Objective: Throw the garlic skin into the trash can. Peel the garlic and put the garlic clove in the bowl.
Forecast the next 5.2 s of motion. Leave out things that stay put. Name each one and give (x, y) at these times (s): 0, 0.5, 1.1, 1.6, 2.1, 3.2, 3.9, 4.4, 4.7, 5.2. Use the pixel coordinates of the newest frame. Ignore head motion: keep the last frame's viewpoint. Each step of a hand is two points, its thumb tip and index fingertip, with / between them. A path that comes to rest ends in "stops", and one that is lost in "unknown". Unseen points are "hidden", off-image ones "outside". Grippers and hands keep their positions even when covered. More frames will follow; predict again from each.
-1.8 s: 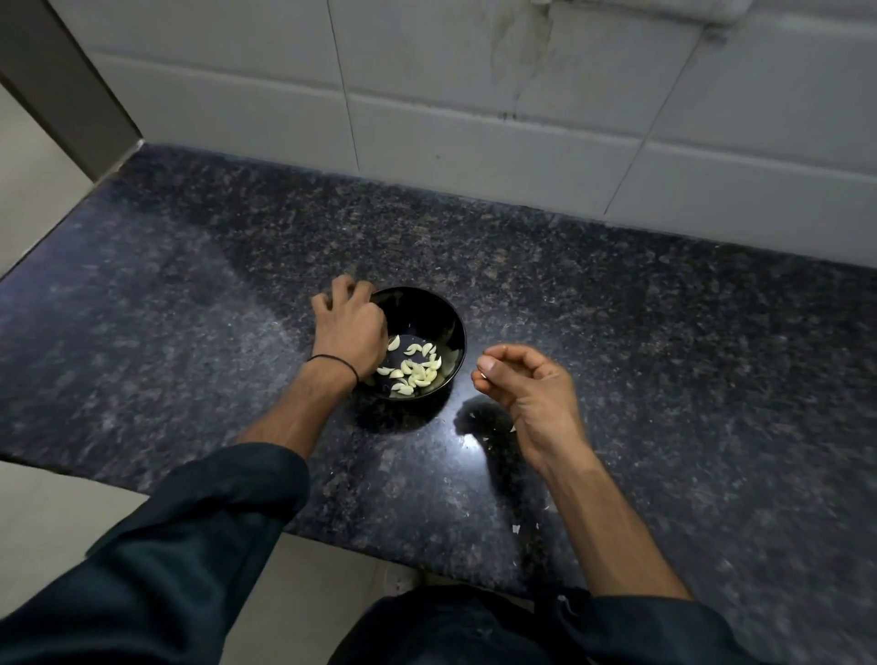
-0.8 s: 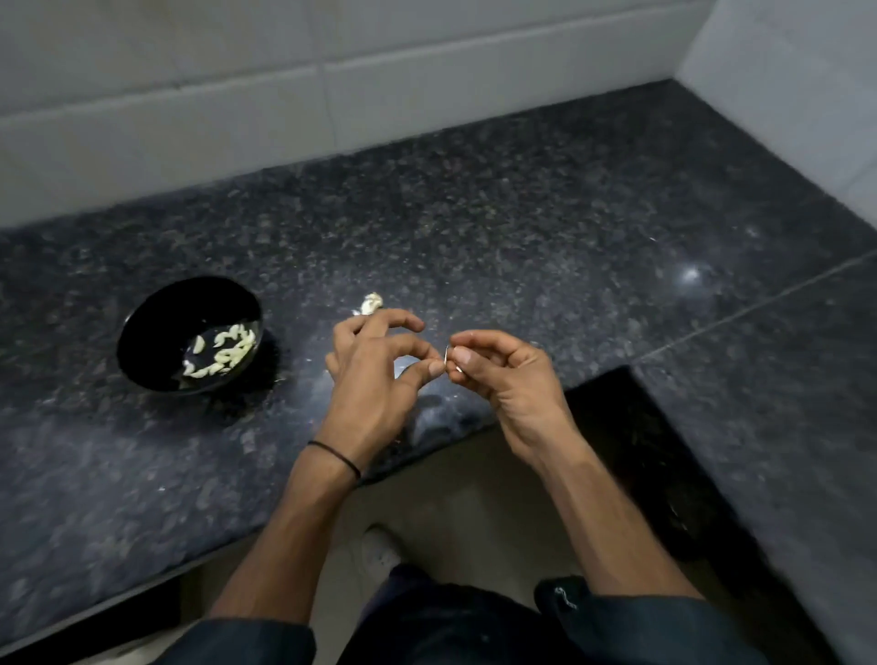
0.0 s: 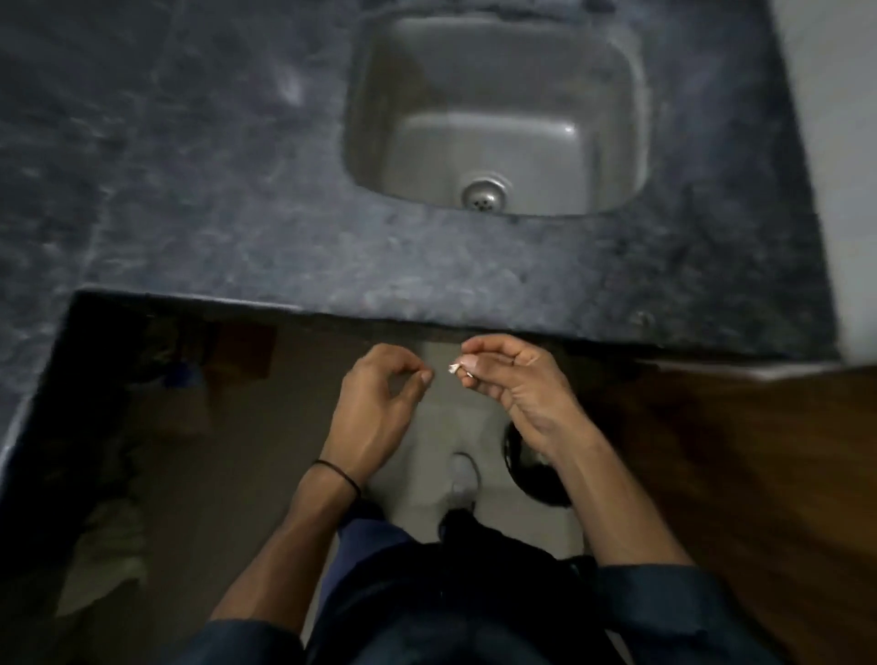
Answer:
garlic skin scraps: (456, 369) (610, 472) hidden hidden hidden hidden hidden hidden hidden hidden
left hand: (425, 377)/(427, 377) (550, 439)/(556, 447) (527, 440)/(530, 447) (526, 440)/(534, 447) (494, 452)/(506, 456) outside outside outside outside outside
right hand: (464, 365)/(464, 352) (616, 476)/(622, 469) (562, 475)/(560, 467) (562, 472)/(557, 464) (540, 472)/(539, 457) outside outside outside outside outside

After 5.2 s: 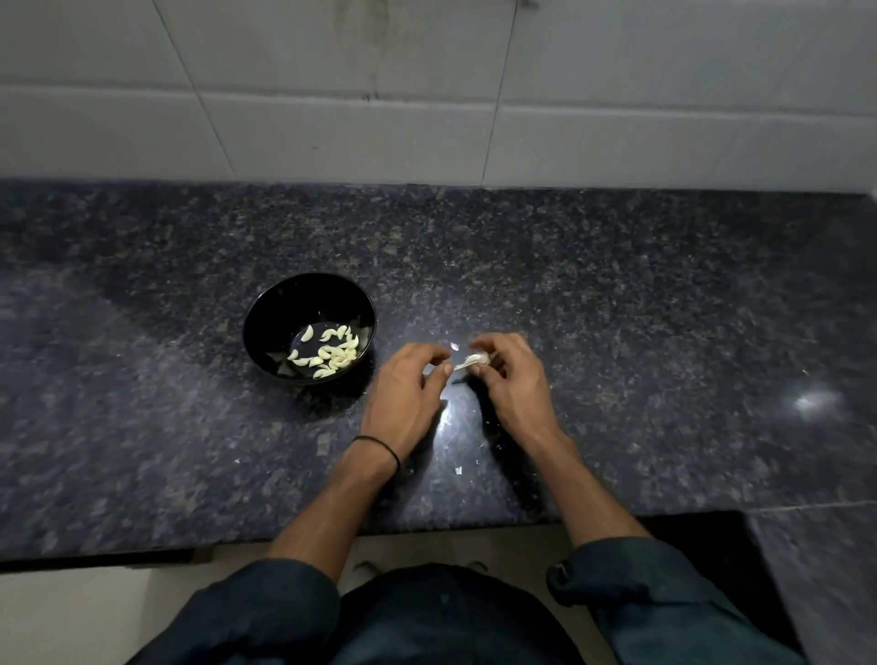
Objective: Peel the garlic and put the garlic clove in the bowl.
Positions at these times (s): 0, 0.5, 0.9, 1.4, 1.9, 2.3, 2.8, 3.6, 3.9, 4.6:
garlic bulb remnant with stem: (476, 361) (475, 369) (475, 375) (465, 366) (456, 357) (465, 343) stops
small garlic clove: hidden hidden hidden hidden hidden (436, 382) (490, 396) (529, 417) (521, 418) (513, 394)
left hand: (446, 364)/(448, 356) (459, 369)/(465, 365) (453, 377)/(459, 376) (443, 374)/(441, 376) (432, 374)/(431, 376) (420, 389)/(432, 387) (480, 396)/(493, 397) (510, 426)/(525, 419) (505, 415)/(524, 413) (487, 397)/(498, 374)
right hand: (478, 365)/(473, 349) (464, 373)/(472, 373) (464, 377)/(472, 378) (458, 379)/(460, 383) (462, 361)/(463, 364) (476, 341)/(476, 322) (494, 390)/(493, 403) (534, 415)/(537, 428) (523, 423)/(522, 425) (526, 384)/(517, 403)

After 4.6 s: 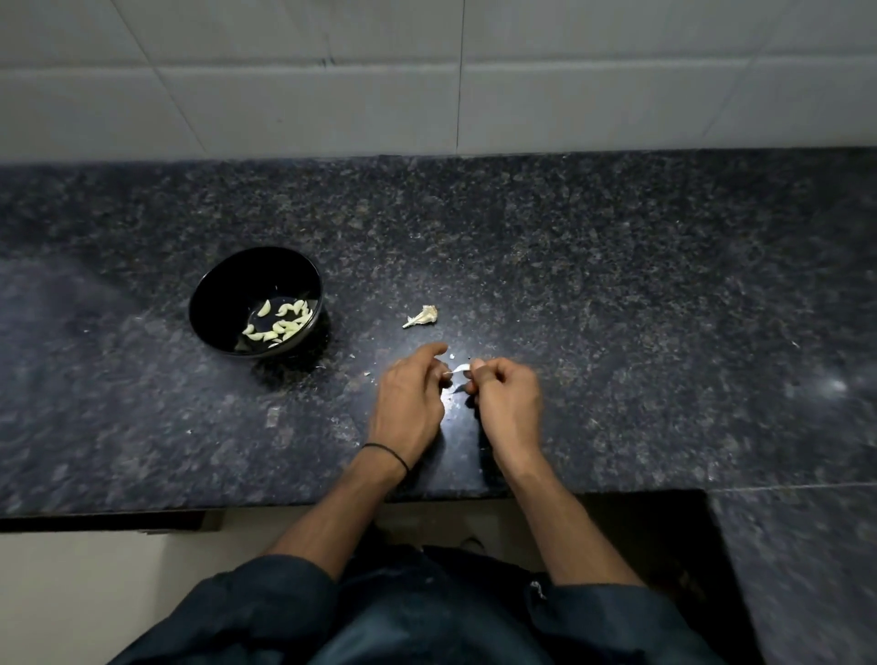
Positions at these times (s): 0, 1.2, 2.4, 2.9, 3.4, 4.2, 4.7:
left hand: (433, 370)/(446, 346) (456, 369)/(461, 368) (446, 364)/(447, 375) (444, 375)/(449, 377) (450, 363)/(459, 375) (444, 368)/(449, 375) (443, 367)/(460, 359)
right hand: (475, 357)/(465, 377) (472, 358)/(471, 368) (455, 363)/(453, 372) (459, 364)/(459, 365) (469, 358)/(464, 364) (483, 353)/(477, 365) (478, 361)/(471, 355)

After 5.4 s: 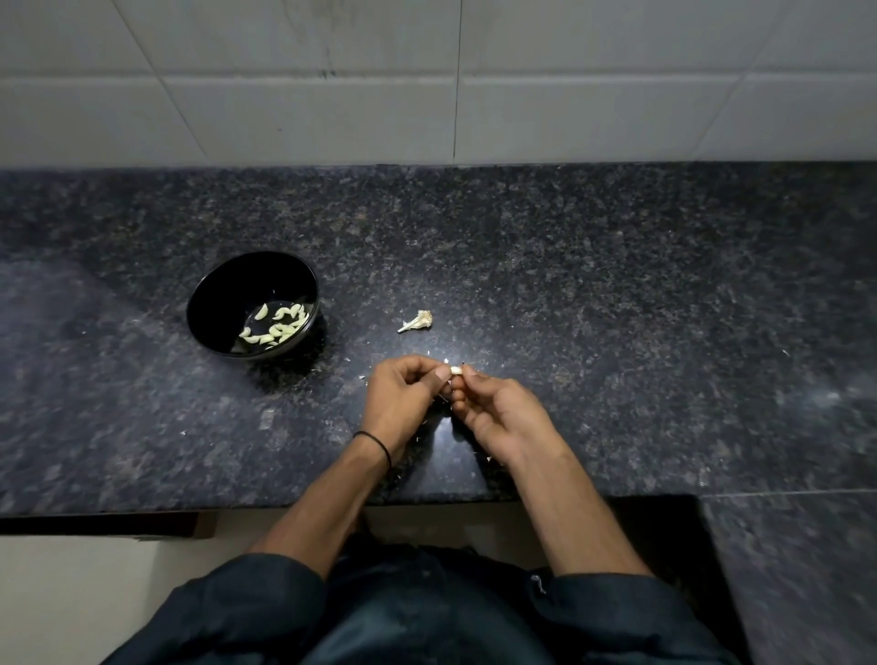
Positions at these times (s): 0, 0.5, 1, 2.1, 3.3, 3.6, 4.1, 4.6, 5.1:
small garlic clove: (455, 370) (454, 375) (456, 369) (440, 367) (448, 361) (452, 359) (447, 360) (444, 351) (442, 353)
left hand: (442, 372)/(448, 376) (441, 375)/(448, 375) (444, 373)/(448, 371) (427, 369)/(435, 371) (435, 355)/(434, 372) (443, 359)/(442, 364) (437, 356)/(446, 369) stops
right hand: (457, 378)/(450, 375) (459, 377)/(451, 380) (461, 374)/(450, 378) (466, 355)/(460, 344) (459, 348)/(458, 368) (467, 344)/(465, 360) (461, 350)/(451, 356) (442, 351)/(441, 358) (453, 354)/(448, 357)

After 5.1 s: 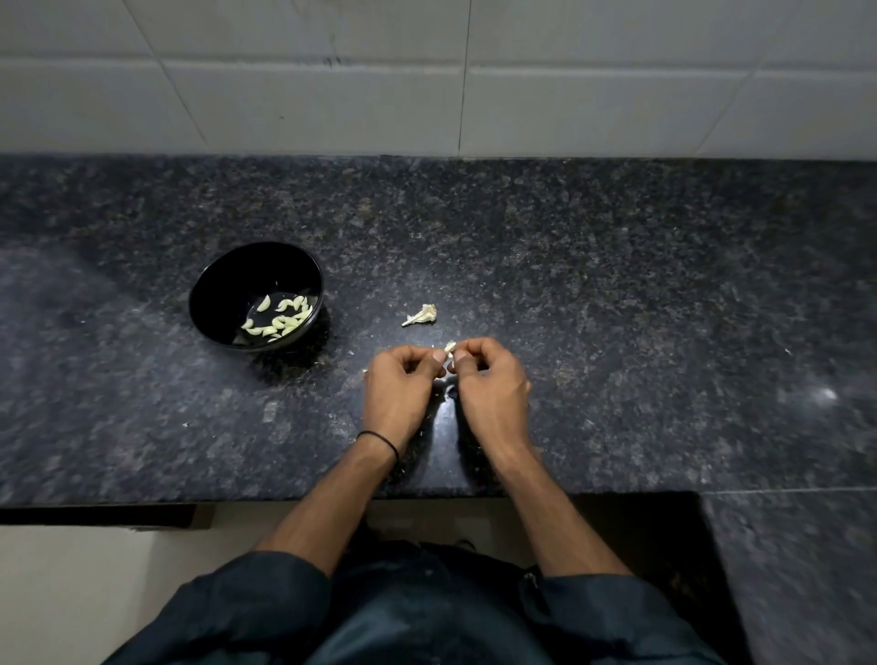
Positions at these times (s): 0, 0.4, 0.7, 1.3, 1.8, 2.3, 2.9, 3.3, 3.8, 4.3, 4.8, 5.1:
small garlic clove: (448, 348) (445, 349) (440, 350) (445, 353) (452, 354) (464, 351) (417, 344) (390, 337) (381, 340) stops
garlic skin scraps: hidden hidden hidden hidden hidden (466, 367) (466, 367) (430, 372) (430, 386) (429, 400) (429, 400) (423, 396)
left hand: (439, 351)/(443, 362) (434, 350)/(441, 365) (429, 349)/(438, 367) (423, 349)/(434, 368) (439, 358)/(445, 365) (444, 359)/(450, 370) (409, 350)/(410, 358) (381, 342)/(377, 348) (367, 363)/(370, 361) (377, 418)/(374, 401) (375, 428)/(372, 401) (369, 425)/(373, 404)
right hand: (458, 349)/(454, 352) (463, 348)/(461, 355) (457, 350)/(465, 361) (464, 341)/(462, 354) (463, 339)/(459, 356) (477, 338)/(470, 355) (501, 347)/(492, 335) (445, 378)/(431, 362) (431, 382)/(422, 364) (514, 391)/(501, 374) (489, 337)/(473, 319) (426, 387)/(421, 370)

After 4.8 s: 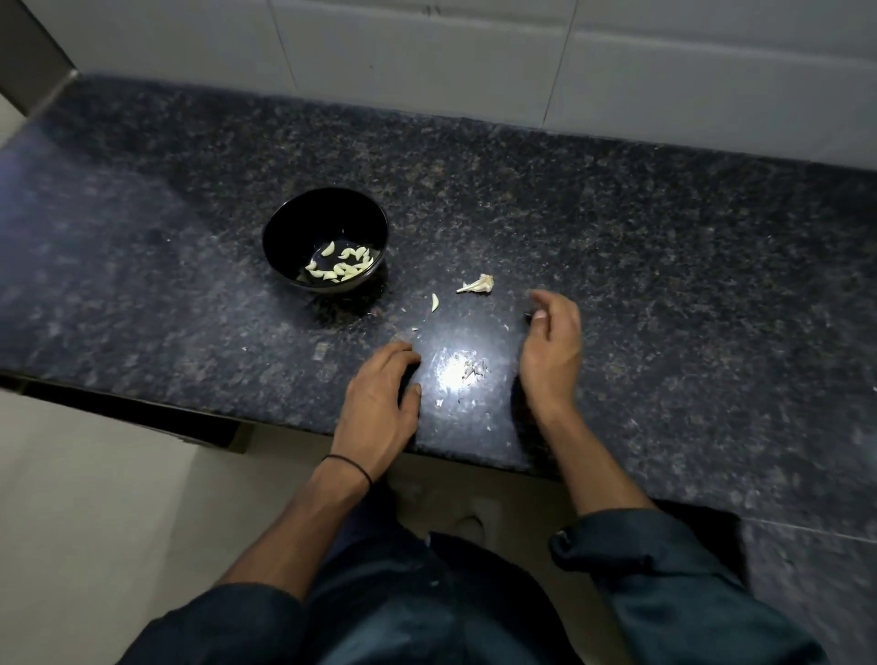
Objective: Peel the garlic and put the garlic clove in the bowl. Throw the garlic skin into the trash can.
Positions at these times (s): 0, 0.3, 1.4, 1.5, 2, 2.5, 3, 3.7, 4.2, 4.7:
garlic skin scraps: (471, 367) (467, 363) (475, 380) (498, 387) (554, 586) outside outside hidden hidden hidden
left hand: (415, 385)/(416, 359) (410, 381)/(417, 362) (416, 362)/(425, 357) (424, 363)/(431, 361) (501, 516)/(516, 522) outside outside outside outside outside
right hand: (544, 317)/(530, 296) (472, 355)/(469, 338) (488, 385)/(477, 373) (501, 392)/(502, 374) (550, 595)/(572, 588) outside outside outside outside outside

